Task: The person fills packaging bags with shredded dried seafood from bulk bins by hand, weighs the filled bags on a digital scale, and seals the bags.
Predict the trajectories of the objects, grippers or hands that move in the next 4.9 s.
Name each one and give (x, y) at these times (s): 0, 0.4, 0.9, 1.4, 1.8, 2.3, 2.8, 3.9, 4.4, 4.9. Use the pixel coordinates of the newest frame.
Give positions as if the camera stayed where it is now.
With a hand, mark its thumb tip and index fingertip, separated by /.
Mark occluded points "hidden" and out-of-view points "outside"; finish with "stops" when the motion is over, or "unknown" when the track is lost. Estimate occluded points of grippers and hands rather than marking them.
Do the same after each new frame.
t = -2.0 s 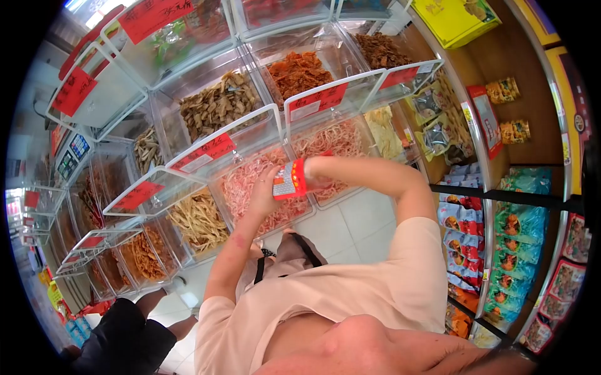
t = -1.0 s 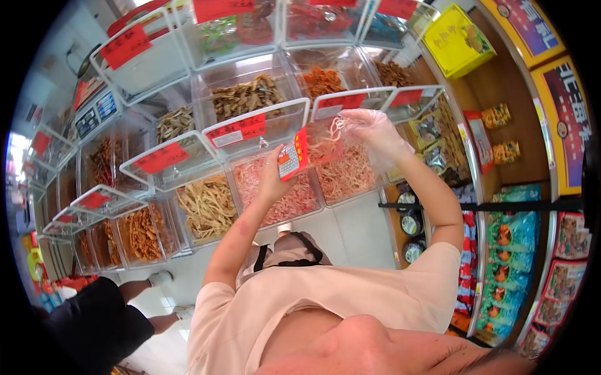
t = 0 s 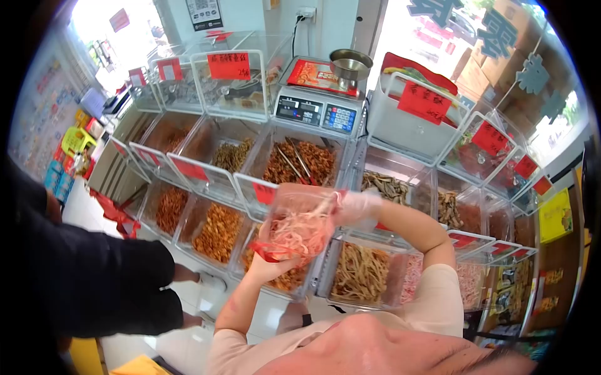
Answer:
red printed snack pouch: (295, 228) (311, 54) stops
left hand: (300, 259)/(279, 220) (200, 245)/(188, 230) (188, 261)/(182, 254) (189, 258)/(185, 252) (190, 262)/(185, 256) (282, 268)/(281, 256) (389, 279)/(388, 270) (411, 276)/(411, 269) (417, 278)/(417, 272) (421, 278)/(422, 272)
right hand: (323, 225)/(307, 209) (321, 46)/(325, 48) (308, 43)/(318, 44) (327, 66)/(333, 60) (326, 67)/(337, 60) (475, 295)/(475, 295) (457, 287)/(458, 281) (468, 293)/(470, 286) (463, 293)/(463, 292) (474, 288)/(477, 286)

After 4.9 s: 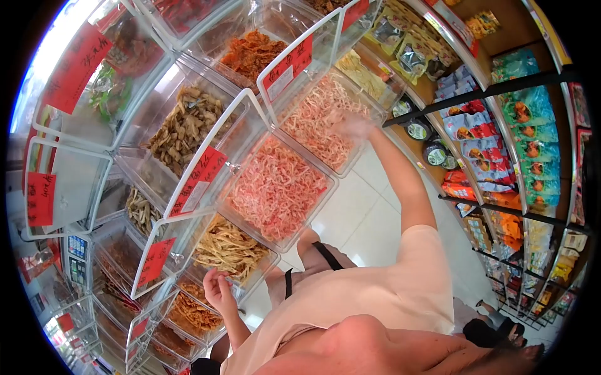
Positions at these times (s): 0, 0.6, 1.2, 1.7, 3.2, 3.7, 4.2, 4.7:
handful of pale shredded squid: hidden (327, 127) (345, 100) (332, 90) hidden hidden hidden hidden
left hand: (219, 276)/(214, 268) (225, 275)/(221, 267) (221, 282)/(217, 275) (195, 329)/(189, 324) (209, 364)/(207, 359) unknown
right hand: (335, 129)/(342, 114) (333, 139)/(325, 130) (347, 102)/(344, 94) (324, 86)/(318, 82) unknown

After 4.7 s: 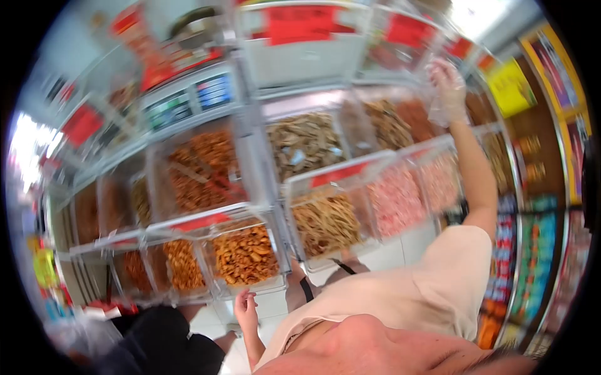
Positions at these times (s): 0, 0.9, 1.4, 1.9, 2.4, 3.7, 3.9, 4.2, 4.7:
red printed snack pouch: (141, 45) (141, 45) (141, 45) (141, 45) (141, 45) (97, 42) (82, 43) (254, 238) (350, 286)
pinch of pale shredded squid: hidden hidden (458, 178) (475, 137) outside hidden hidden hidden hidden
left hand: (250, 295)/(249, 290) (355, 250)/(353, 246) (355, 249)/(352, 245) (323, 269)/(322, 264) (220, 305)/(220, 300) unknown
right hand: (434, 68)/(432, 58) (433, 171)/(432, 167) (459, 178)/(456, 174) (478, 138)/(473, 133) outside unknown

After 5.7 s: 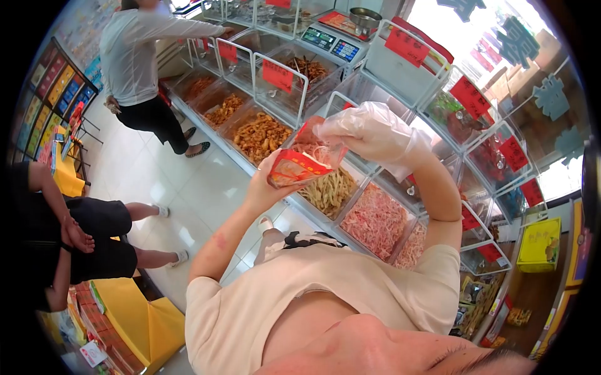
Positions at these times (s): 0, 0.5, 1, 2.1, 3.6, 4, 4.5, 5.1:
red printed snack pouch: (304, 159) (296, 167) (283, 170) (192, 189) (184, 159) (189, 152) (206, 163) (207, 172)
left hand: (299, 189)/(282, 153) (294, 192)/(277, 161) (285, 192)/(268, 167) (173, 206)/(170, 194) (172, 153)/(166, 145) (167, 136)/(172, 135) (187, 143)/(190, 140) (191, 152)/(193, 149)
right hand: (341, 143)/(330, 141) (314, 157)/(303, 146) (306, 185)/(291, 146) (185, 161)/(179, 158) (170, 133)/(165, 131) (180, 124)/(178, 119) (191, 129)/(187, 127) (185, 142)/(175, 141)

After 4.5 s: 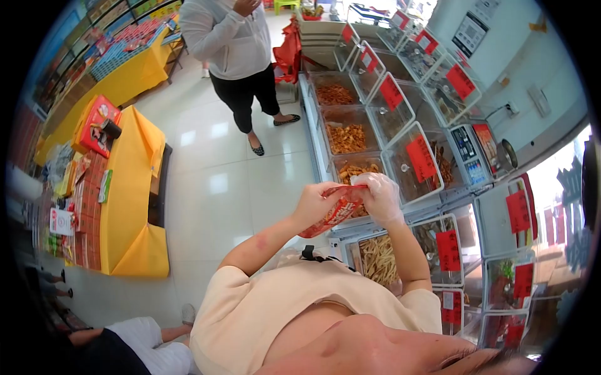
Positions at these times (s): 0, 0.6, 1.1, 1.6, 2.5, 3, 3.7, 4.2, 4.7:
red printed snack pouch: (333, 209) (331, 217) (282, 207) (139, 192) (68, 178) (69, 172) hidden hidden hidden
left hand: (342, 193)/(344, 189) (337, 200)/(339, 197) (282, 194)/(283, 192) (129, 185)/(134, 182) (70, 176)/(67, 178) (67, 168)/(71, 169) (58, 180)/(61, 183) (85, 236)/(89, 248) (136, 351)/(137, 354)
right hand: (359, 188)/(357, 183) (344, 194)/(337, 187) (291, 186)/(282, 185) (148, 163)/(146, 163) (54, 164)/(51, 164) (104, 144)/(106, 138) (118, 199)/(125, 195) (180, 280)/(188, 277) (285, 352)/(290, 346)

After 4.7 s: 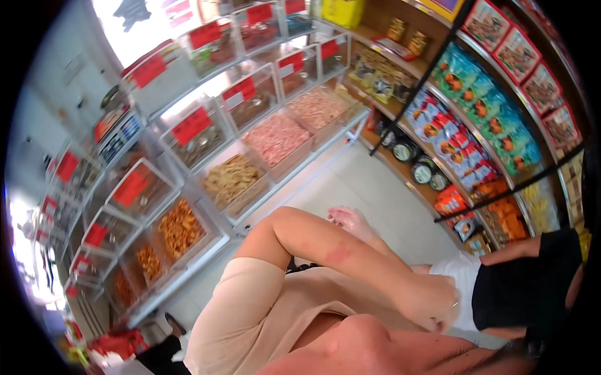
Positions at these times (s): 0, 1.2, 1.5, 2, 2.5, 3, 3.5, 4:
red snack pouch with clear window: (393, 48) (396, 44) (385, 28) (296, 87) (265, 132) (251, 133) (291, 109) (299, 103)
left hand: (427, 338)/(432, 334) (295, 75)/(295, 75) (336, 54)/(337, 57) (313, 85)/(314, 90) (284, 122)/(282, 129) (273, 125)/(272, 133) (321, 100)/(317, 109) (330, 97)/(327, 105)
right hand: (336, 213)/(328, 213) (409, 51)/(413, 55) (381, 40)/(380, 39) (323, 83)/(311, 81) (288, 121)/(281, 124) (270, 117)/(264, 118) (319, 115)/(316, 119) (332, 110)/(326, 114)

